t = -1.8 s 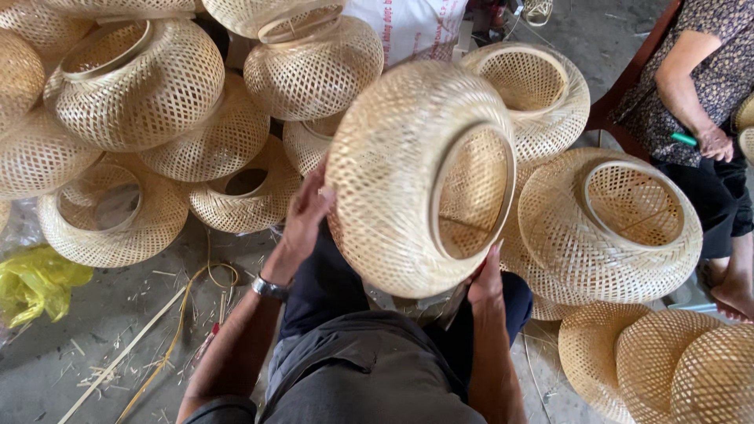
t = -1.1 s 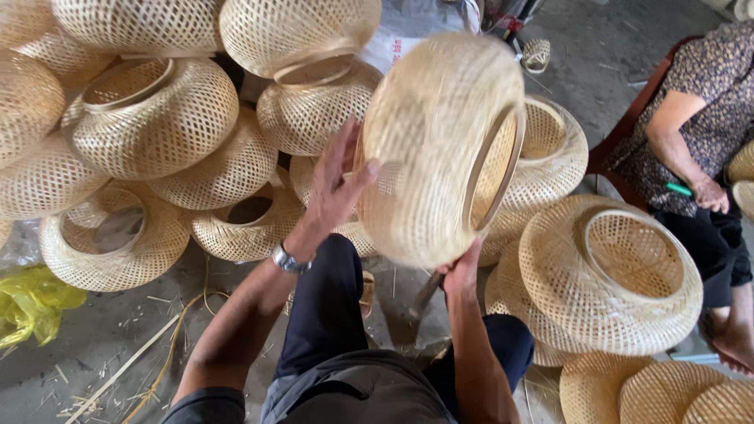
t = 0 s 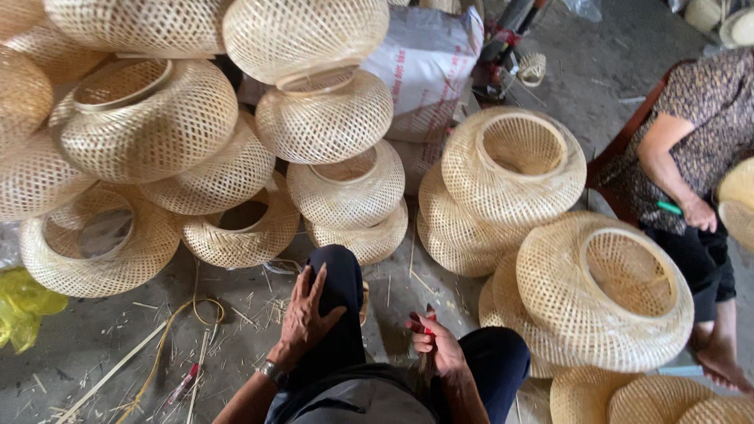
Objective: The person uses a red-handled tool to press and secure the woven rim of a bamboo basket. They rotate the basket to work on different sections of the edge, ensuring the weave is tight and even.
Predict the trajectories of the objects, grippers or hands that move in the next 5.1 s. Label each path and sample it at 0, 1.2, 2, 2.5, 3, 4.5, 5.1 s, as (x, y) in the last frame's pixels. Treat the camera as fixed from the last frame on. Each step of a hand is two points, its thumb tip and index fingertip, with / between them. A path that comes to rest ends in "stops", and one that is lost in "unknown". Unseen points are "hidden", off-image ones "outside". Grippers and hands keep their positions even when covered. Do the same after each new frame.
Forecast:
knife with red-wrapped handle: (426, 339) (451, 348) (454, 338) (460, 340) (446, 334) (519, 257) (602, 296)
left hand: (346, 311)/(323, 265) (342, 312)/(332, 270) (391, 405)/(381, 397) (406, 406)/(397, 389) (405, 392)/(405, 389) (341, 359)/(332, 332) (341, 357)/(333, 331)
right hand: (423, 314)/(413, 314) (441, 332)/(431, 326) (456, 310)/(442, 307) (453, 322)/(443, 324) (435, 314)/(429, 317) (506, 255)/(525, 229) (578, 285)/(597, 299)

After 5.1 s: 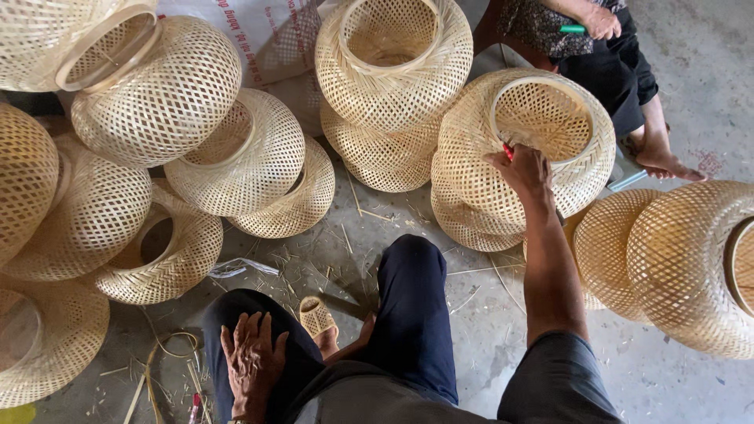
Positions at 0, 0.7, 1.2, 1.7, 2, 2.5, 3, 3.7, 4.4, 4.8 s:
round woven bamboo basket: (527, 147) (458, 118) (270, 179) (137, 277) (140, 278) (143, 302) (145, 297) (154, 306) (143, 314) (142, 312)
knife with red-wrapped handle: (512, 157) (491, 201) (362, 298) (326, 353) (367, 252) (323, 276) (312, 280) (311, 262) (290, 329) (294, 330)
left hand: (285, 334)/(266, 315) (260, 288)/(249, 266) (198, 282)/(225, 230) (62, 260)/(101, 248) (26, 290)/(83, 247) (104, 326)/(110, 276) (233, 318)/(203, 297) (217, 361)/(206, 333) (222, 365)/(202, 336) (223, 368)/(205, 341)
right hand: (488, 156)/(510, 162) (451, 213)/(483, 191) (355, 295)/(346, 282) (318, 340)/(290, 326) (328, 252)/(348, 205) (274, 289)/(291, 220) (270, 304)/(292, 227) (275, 302)/(262, 263) (261, 314)/(248, 304) (268, 306)/(256, 301)

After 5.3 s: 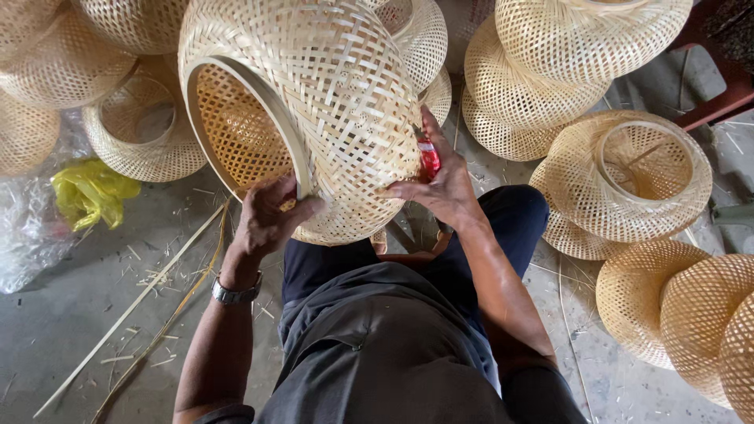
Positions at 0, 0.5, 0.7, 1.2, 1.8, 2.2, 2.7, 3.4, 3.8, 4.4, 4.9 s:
round woven bamboo basket: (300, 114) (300, 120) (302, 120) (297, 118) (270, 101) (263, 98) (264, 101) (279, 114) (270, 100) (275, 93) (232, 76)
knife with red-wrapped handle: (430, 163) (447, 186) (436, 184) (433, 185) (440, 156) (424, 163) (436, 143) (437, 170) (456, 167) (423, 181) (456, 147)
left hand: (317, 201)/(315, 176) (317, 166)/(304, 153) (317, 168)/(305, 152) (310, 172)/(299, 151) (325, 179)/(306, 151) (345, 188)/(318, 146) (355, 218)/(339, 179) (268, 130)/(273, 104) (302, 115)/(296, 83) (351, 139)/(310, 88) (352, 154)/(316, 89)
right hand: (389, 193)/(424, 108) (396, 184)/(409, 152) (389, 181)/(398, 153) (379, 188)/(392, 159) (398, 147)/(420, 115) (392, 156)/(399, 142) (392, 156)/(423, 83) (393, 191)/(426, 122) (414, 170)/(443, 120) (375, 190)/(423, 125) (409, 145)/(445, 93)

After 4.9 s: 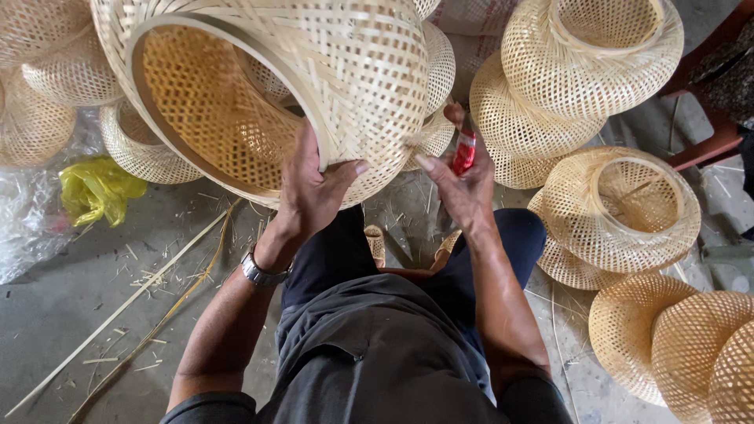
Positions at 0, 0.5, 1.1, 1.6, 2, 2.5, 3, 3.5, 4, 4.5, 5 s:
round woven bamboo basket: (262, 82) (233, 72) (256, 102) (286, 118) (299, 118) (304, 109) (328, 86) (325, 85) (423, 112) (388, 105) (357, 104)
knife with red-wrapped handle: (461, 163) (435, 171) (377, 180) (387, 201) (396, 208) (467, 182) (433, 237) (426, 256) (453, 244) (491, 228) (495, 182)
left hand: (365, 162)/(337, 100) (366, 177)/(348, 132) (342, 221)/(356, 184) (356, 235)/(360, 200) (285, 149)/(290, 125) (355, 119)/(360, 120) (394, 134)/(377, 116) (397, 168)/(381, 139) (295, 160)/(353, 145) (223, 134)/(264, 97) (209, 129)/(221, 112)
right hand: (417, 158)/(453, 113) (392, 151)/(405, 143) (365, 167)/(380, 162) (375, 196)/(380, 199) (384, 195)/(389, 193) (428, 175)/(479, 131) (418, 215)/(431, 192) (422, 230)/(413, 231) (469, 187)/(428, 173) (550, 166)/(514, 132) (503, 135)/(487, 146)

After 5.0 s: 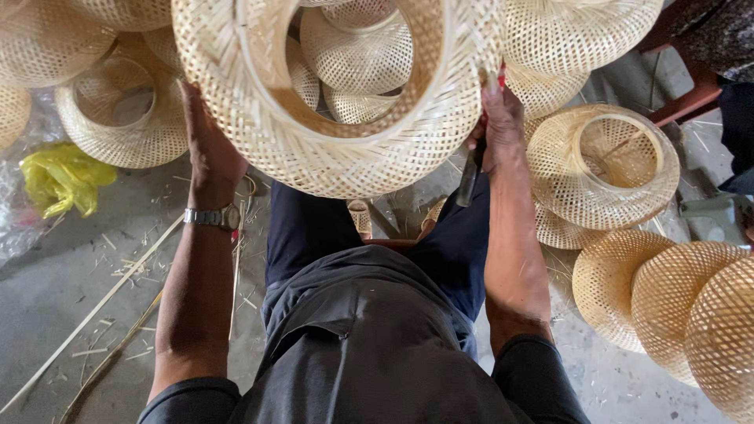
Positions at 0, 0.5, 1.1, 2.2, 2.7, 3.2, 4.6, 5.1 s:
round woven bamboo basket: (337, 59) (318, 35) (317, 84) (274, 90) (289, 94) (286, 91) (283, 91) (259, 87)
knife with red-wrapped handle: (482, 135) (483, 119) (464, 130) (464, 130) (444, 162) (443, 162) (421, 145) (410, 146)
left hand: (182, 92)/(194, 77) (159, 96)/(188, 57) (200, 136)/(214, 105) (337, 99)/(338, 85) (345, 98)/(320, 63) (357, 108)/(336, 75) (355, 127)/(338, 78) (363, 138)/(347, 99)
right hand: (488, 83)/(473, 99) (477, 94)/(471, 77) (439, 94)/(440, 92) (466, 83)/(449, 83) (456, 123)/(434, 110) (451, 131)/(431, 139) (413, 153)/(426, 107) (398, 161)/(418, 98)

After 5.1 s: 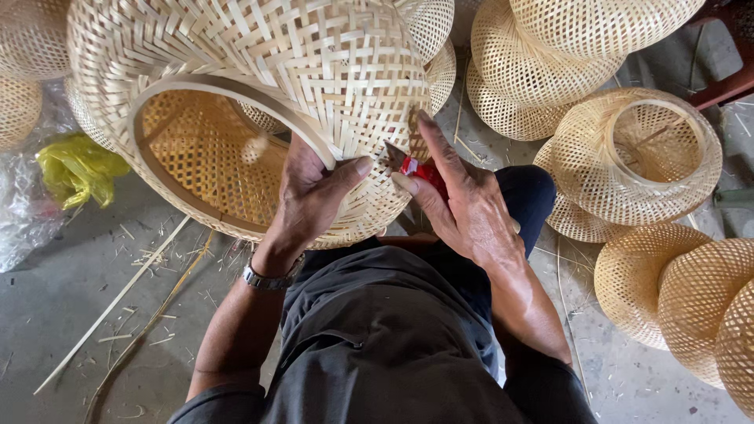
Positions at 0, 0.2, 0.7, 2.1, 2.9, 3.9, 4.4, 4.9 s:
round woven bamboo basket: (249, 111) (234, 104) (211, 106) (248, 109) (248, 118) (266, 128) (273, 110) (248, 98)
knife with red-wrapped handle: (418, 171) (415, 169) (406, 166) (446, 183) (435, 182) (406, 199) (460, 177) (448, 186)
left hand: (366, 162)/(347, 119) (369, 165)/(353, 127) (370, 170)/(356, 128) (385, 180)/(384, 152) (373, 175)/(355, 131) (361, 153)/(351, 137) (350, 144)/(342, 104) (365, 149)/(350, 106)
right hand: (404, 186)/(427, 117) (406, 183)/(428, 116) (412, 178)/(431, 114) (398, 178)/(407, 148) (392, 176)/(404, 153) (399, 195)/(402, 174) (429, 168)/(443, 138) (407, 163)/(417, 152)

